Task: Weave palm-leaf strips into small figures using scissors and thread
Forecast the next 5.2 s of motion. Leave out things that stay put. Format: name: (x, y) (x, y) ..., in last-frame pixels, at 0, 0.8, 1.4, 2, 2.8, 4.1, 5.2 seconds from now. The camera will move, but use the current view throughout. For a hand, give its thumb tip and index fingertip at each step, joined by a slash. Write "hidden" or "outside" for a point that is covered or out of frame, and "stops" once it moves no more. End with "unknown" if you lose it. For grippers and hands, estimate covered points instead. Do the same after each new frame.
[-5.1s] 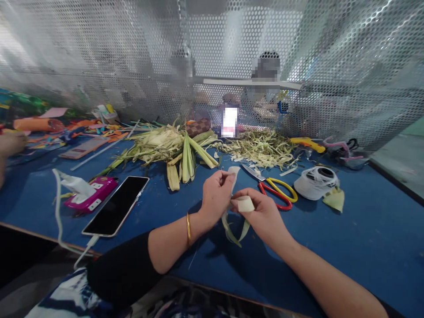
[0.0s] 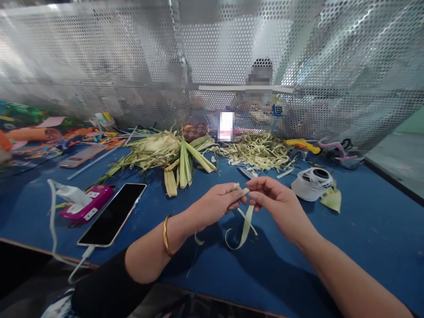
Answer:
bunch of pale leaf strips: (237, 195) (242, 203) (243, 201) (212, 199) (232, 186) (242, 198) (239, 192)
right hand: (246, 194)/(247, 189) (247, 195)/(247, 203) (249, 190)/(250, 200) (226, 257)/(228, 267) (250, 194)/(250, 194) (252, 193)/(251, 185) (250, 194)/(237, 182)

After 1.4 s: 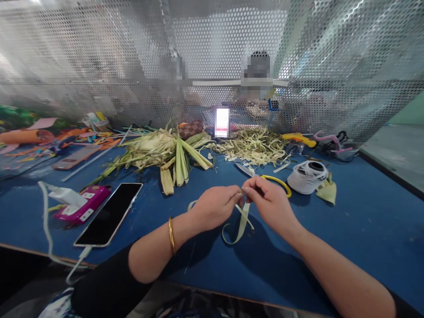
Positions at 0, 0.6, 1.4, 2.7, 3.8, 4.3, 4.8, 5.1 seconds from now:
bunch of pale leaf strips: (238, 196) (208, 195) (228, 182) (238, 193) (235, 188) (236, 190) (213, 209) (210, 206)
left hand: (242, 194)/(242, 208) (208, 166)/(207, 168) (229, 178)/(231, 191) (244, 188)/(250, 204) (243, 186)/(240, 200) (244, 190)/(245, 203) (232, 184)/(233, 194) (230, 179)/(230, 189)
right hand: (244, 186)/(246, 195) (222, 252)/(224, 261) (245, 189)/(246, 189) (247, 188)/(246, 180) (245, 189)/(233, 178) (243, 188)/(237, 184) (251, 191)/(250, 192) (249, 194)/(251, 196)

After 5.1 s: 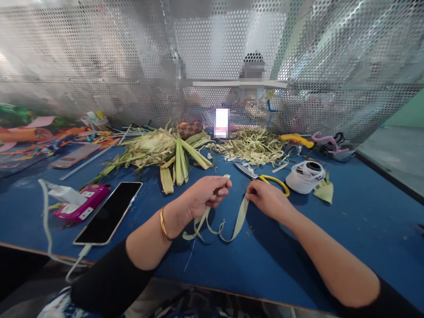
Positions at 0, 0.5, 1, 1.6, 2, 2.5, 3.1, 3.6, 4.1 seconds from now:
bunch of pale leaf strips: (209, 205) (221, 201) (229, 197) (233, 195) (235, 193) (235, 189) (253, 175) (274, 158) (228, 170)
single curled leaf strip: (240, 219) (231, 225) (217, 219) hidden hidden hidden hidden hidden hidden
left hand: (229, 179)/(229, 189) (238, 185)/(241, 198) (240, 187)/(240, 199) (240, 191)/(247, 206) (242, 189)/(247, 204) (242, 190)/(244, 202) (244, 179)/(236, 194) (221, 160)/(220, 164) (235, 179)/(240, 182)
right hand: (248, 194)/(250, 196) (242, 197)/(241, 199) (240, 191)/(238, 193) (244, 188)/(246, 196) (243, 187)/(236, 188) (242, 187)/(235, 184) (273, 162)/(275, 167) (291, 156)/(288, 160) (239, 200)/(229, 199)

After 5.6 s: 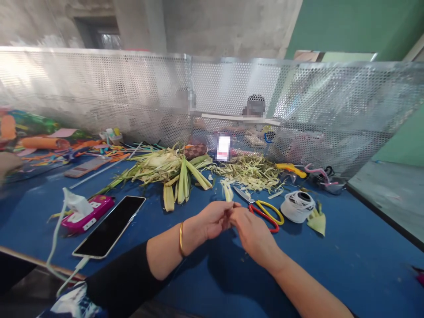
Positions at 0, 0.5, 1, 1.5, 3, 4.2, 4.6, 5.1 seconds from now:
bunch of pale leaf strips: (229, 198) (217, 201) (236, 199) (239, 209) (245, 214) (218, 209) (219, 216) (216, 221)
white thread spool: (297, 206) (297, 206) (297, 206) (297, 206) (297, 206) (297, 206) (297, 206) (289, 200)
left hand: (234, 202)/(239, 207) (222, 193)/(221, 193) (235, 204)/(233, 213) (241, 212)/(238, 225) (243, 217)/(243, 225) (231, 194)/(233, 202) (232, 200)/(233, 207) (231, 201)/(233, 206)
right hand: (236, 218)/(230, 222) (219, 242)/(218, 247) (236, 218)/(246, 195) (243, 209)/(240, 215) (248, 212)/(252, 223) (271, 201)/(265, 199) (277, 207)/(272, 209) (257, 206)/(256, 210)

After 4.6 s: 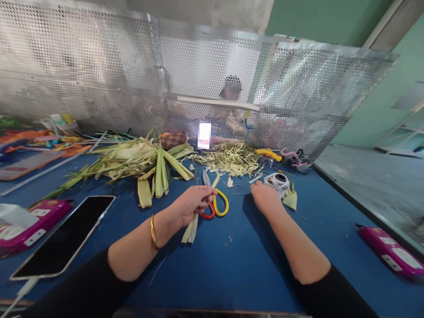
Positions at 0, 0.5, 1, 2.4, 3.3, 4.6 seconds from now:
bunch of pale leaf strips: (201, 208) (199, 213) (201, 217) (183, 205) (183, 201) (212, 205)
red and yellow scissors: (212, 197) (212, 197) (212, 197) (206, 198) (251, 236) (255, 233)
white thread spool: (277, 185) (268, 184) (251, 181) (268, 186) stops
left hand: (214, 189)/(216, 196) (213, 190)/(215, 195) (218, 198)/(217, 201) (200, 184)/(200, 186) (200, 184)/(200, 187) (227, 193)/(227, 206)
right hand: (257, 192)/(253, 194) (239, 193)/(238, 197) (211, 223)/(209, 227) (211, 207)/(213, 198) (243, 222)/(237, 230) (226, 189)/(223, 188)

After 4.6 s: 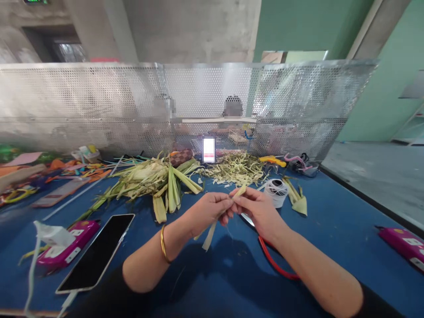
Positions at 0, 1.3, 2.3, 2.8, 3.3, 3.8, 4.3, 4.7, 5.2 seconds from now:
bunch of pale leaf strips: (221, 214) (218, 213) (221, 211) (223, 196) (221, 212) (210, 206) (217, 203) (224, 218) (215, 211)
left hand: (234, 202)/(235, 213) (234, 197)/(234, 201) (232, 208)/(231, 214) (229, 195)/(231, 202) (234, 214)/(237, 222) (226, 205)/(228, 211) (227, 193)/(228, 200) (235, 219)/(238, 224) (231, 196)/(231, 202)
right hand: (232, 198)/(230, 197) (239, 196)/(242, 203) (246, 200)/(243, 205) (236, 204)/(239, 212) (243, 198)/(245, 207) (238, 211)/(235, 218) (237, 203)/(238, 211) (239, 202)/(241, 211) (237, 207)/(231, 210)

